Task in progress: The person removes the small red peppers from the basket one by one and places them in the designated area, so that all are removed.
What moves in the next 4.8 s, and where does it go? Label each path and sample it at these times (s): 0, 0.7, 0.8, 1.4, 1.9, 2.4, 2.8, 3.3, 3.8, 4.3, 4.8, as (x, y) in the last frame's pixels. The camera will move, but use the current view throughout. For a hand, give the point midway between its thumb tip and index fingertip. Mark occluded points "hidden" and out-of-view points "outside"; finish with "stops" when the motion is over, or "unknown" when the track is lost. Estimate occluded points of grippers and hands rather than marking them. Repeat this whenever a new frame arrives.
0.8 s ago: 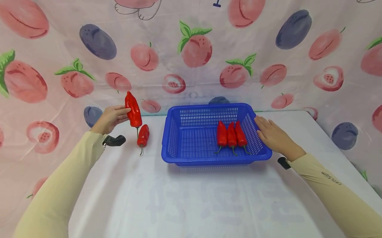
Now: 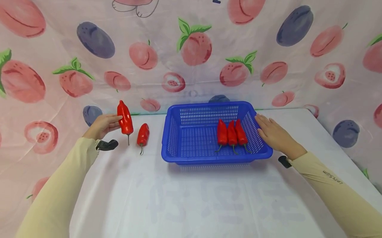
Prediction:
small red pepper: (125, 118) (122, 122) (122, 123) (124, 128) (129, 132) (130, 134) stops
left hand: (124, 116) (120, 119) (120, 120) (123, 126) (128, 129) (129, 132) (130, 132) (130, 133) (130, 133) (128, 132) (124, 124)

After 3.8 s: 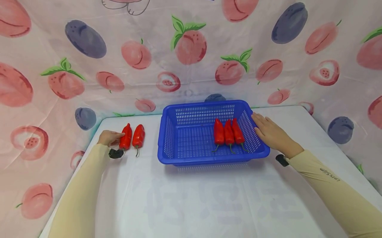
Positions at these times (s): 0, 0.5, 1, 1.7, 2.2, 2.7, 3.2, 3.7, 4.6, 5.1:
left hand: (124, 135) (122, 134) (118, 126) (119, 116) (131, 108) (150, 102) (169, 99) (183, 107) (204, 116) (210, 123)

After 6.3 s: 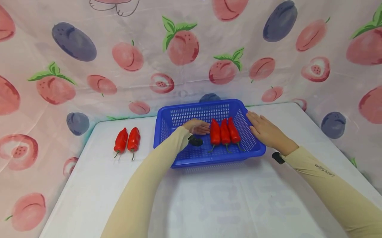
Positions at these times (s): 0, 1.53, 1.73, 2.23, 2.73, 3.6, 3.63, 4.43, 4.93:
left hand: (211, 126) (211, 123) (212, 125) (212, 129) (210, 132) (214, 133) stops

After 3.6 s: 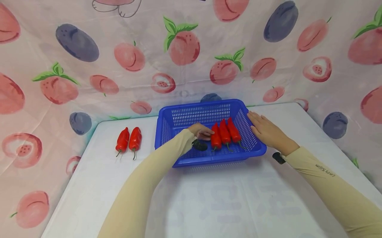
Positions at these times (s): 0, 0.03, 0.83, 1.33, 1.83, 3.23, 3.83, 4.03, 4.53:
small red pepper: (215, 138) (216, 137) (215, 136) (216, 136) (215, 136) (212, 130) (212, 120) (211, 118) (209, 112)
left hand: (215, 133) (215, 134) (213, 131) (215, 132) (214, 132) (211, 127) (210, 116) (209, 113) (207, 108)

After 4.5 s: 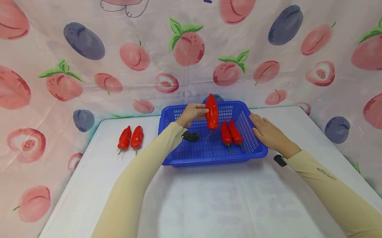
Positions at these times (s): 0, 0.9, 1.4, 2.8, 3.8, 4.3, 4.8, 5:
small red pepper: (212, 112) (205, 111) (195, 111) (143, 110) (112, 121) (104, 126) (104, 130) (104, 131)
left hand: (209, 108) (202, 107) (193, 107) (139, 104) (109, 117) (102, 123) (102, 126) (102, 127)

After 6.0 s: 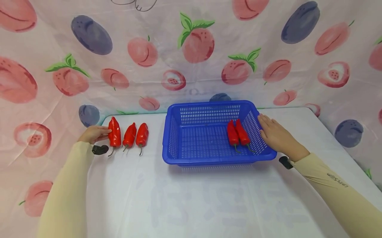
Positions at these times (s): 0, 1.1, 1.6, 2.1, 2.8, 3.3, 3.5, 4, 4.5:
left hand: (113, 129) (117, 131) (116, 131) (114, 130) (107, 119) (117, 111) (122, 108) (142, 103) (164, 103)

